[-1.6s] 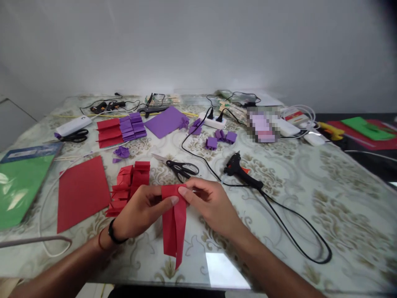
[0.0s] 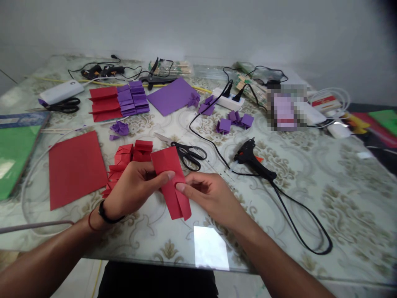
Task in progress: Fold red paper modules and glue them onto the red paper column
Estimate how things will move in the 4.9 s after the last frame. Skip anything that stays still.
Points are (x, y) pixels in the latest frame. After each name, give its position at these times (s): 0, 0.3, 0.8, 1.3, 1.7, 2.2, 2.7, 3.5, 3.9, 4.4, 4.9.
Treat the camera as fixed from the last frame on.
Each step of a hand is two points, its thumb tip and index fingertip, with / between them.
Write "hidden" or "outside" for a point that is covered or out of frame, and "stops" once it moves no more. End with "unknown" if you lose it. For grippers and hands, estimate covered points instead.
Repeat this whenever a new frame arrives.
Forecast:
folded red paper strip: (172, 183) (171, 179) (166, 169) (165, 168) (164, 167) (167, 171) (168, 174) (178, 199) (179, 203) (177, 202) (174, 199)
left hand: (175, 172)/(161, 189) (177, 177)/(172, 188) (174, 172)/(172, 180) (171, 168)/(171, 171) (171, 165)/(168, 174) (175, 168)/(172, 174) (174, 168)/(174, 175) (185, 187)/(183, 198) (185, 189)/(187, 196) (185, 189)/(179, 201) unknown
right hand: (172, 186)/(180, 195) (173, 185)/(180, 195) (172, 185)/(178, 196) (170, 188)/(177, 196) (168, 193)/(174, 196) (169, 188)/(179, 200) (170, 187)/(184, 199) (181, 176)/(195, 190) (184, 173)/(199, 193) (188, 170)/(195, 191) (182, 173)/(191, 189)

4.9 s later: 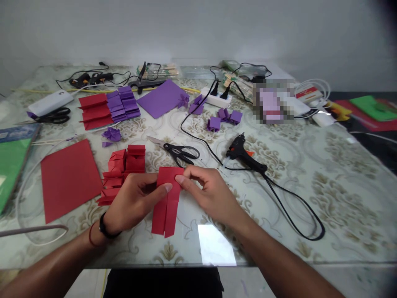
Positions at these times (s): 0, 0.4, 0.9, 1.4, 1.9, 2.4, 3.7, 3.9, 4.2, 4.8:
folded red paper strip: (167, 201) (169, 199) (169, 191) (167, 179) (165, 168) (159, 161) (169, 197) (169, 202) (167, 200) (171, 185)
right hand: (174, 175)/(185, 190) (173, 177)/(184, 194) (172, 178)/(185, 193) (172, 179)/(188, 195) (173, 178)/(188, 194) (170, 181)/(184, 197) (174, 180)/(189, 199) (175, 179)/(190, 197) (174, 177)/(185, 191) (179, 183)/(182, 184)

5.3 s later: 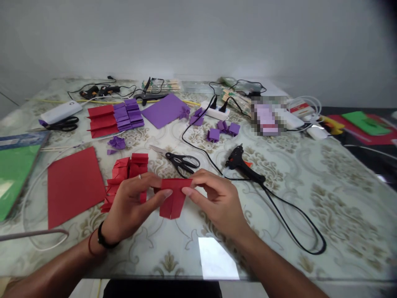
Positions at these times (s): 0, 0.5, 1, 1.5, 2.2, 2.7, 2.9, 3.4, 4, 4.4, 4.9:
folded red paper strip: (174, 196) (184, 221) (183, 266) (183, 275) (208, 277) (176, 265) (173, 263) (171, 209) (173, 191) (173, 186) (172, 206)
red paper module column: (127, 174) (127, 174) (127, 174) (127, 174) (127, 174) (131, 188) (133, 189) (132, 173) stops
left hand: (170, 191)/(168, 197) (176, 198)/(175, 203) (181, 266)/(160, 257) outside (132, 157)/(134, 149) (138, 160)/(141, 156) (137, 158)/(139, 156) (159, 179)/(159, 162) (171, 190)/(174, 177) (170, 188)/(173, 186) (172, 192)/(177, 192)
right hand: (183, 187)/(187, 193) (183, 192)/(186, 195) (189, 279)/(200, 255) outside/(191, 277) outside/(209, 297) (180, 267)/(177, 259) (177, 255)/(177, 251) (179, 187)/(185, 185) (180, 189)/(180, 177) (178, 189)/(177, 187) (176, 190)/(176, 194)

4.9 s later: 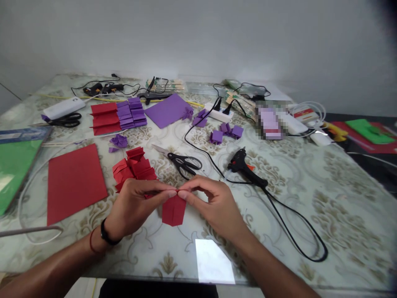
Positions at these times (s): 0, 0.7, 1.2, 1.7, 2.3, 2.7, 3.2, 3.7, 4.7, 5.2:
folded red paper strip: (174, 207) (176, 209) (186, 188) (177, 200) (176, 204) (173, 206) (172, 206) (174, 198) (172, 182) (180, 177)
left hand: (175, 193)/(179, 193) (178, 197)/(178, 195) (164, 201)/(184, 202) (174, 189)/(172, 191) (173, 192)/(176, 188) (174, 191)/(174, 194) (174, 191)/(174, 196) (174, 191)/(166, 200) (160, 178)/(166, 175) (177, 197)/(177, 174)
right hand: (178, 191)/(179, 195) (180, 187)/(180, 193) (186, 178)/(181, 185) (182, 188)/(181, 185) (180, 188)/(179, 186) (177, 190)/(177, 192) (179, 190)/(179, 196) (179, 189)/(183, 197) (189, 184)/(183, 183) (186, 186)/(188, 176)

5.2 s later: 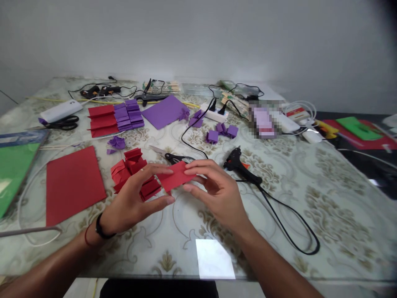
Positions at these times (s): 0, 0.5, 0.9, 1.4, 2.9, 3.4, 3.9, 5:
folded red paper strip: (176, 176) (176, 176) (174, 179) (176, 176) (169, 187) (163, 192) (164, 199) (173, 184)
left hand: (174, 196)/(173, 174) (173, 190)/(172, 178) (166, 188)/(173, 182) (161, 185)/(163, 182) (168, 192)/(166, 196) (168, 199)/(163, 201) (173, 202)/(178, 203) (166, 194)/(165, 190)
right hand: (183, 184)/(184, 175) (184, 184)/(185, 179) (188, 182)/(185, 181) (186, 184)/(188, 181) (180, 194)/(182, 192) (176, 195)/(176, 193) (177, 199)/(172, 198) (186, 186)/(184, 190)

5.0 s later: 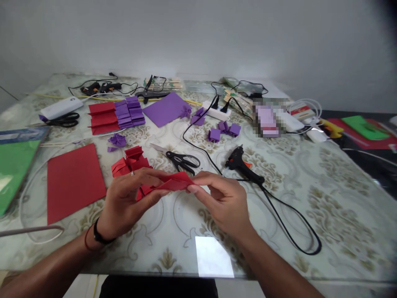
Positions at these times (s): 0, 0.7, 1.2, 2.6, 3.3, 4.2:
folded red paper strip: (174, 182) (179, 193) (176, 195) (173, 191) (173, 189) (175, 186)
left hand: (167, 193)/(166, 189) (166, 191)/(173, 194) (164, 193)/(166, 192) (161, 190)/(156, 190) (160, 188)/(160, 185) (170, 188)/(170, 195)
right hand: (187, 184)/(185, 188) (181, 198)/(173, 189) (187, 189)/(179, 188) (189, 190)/(179, 192) (190, 189)/(181, 191) (180, 189)/(179, 194)

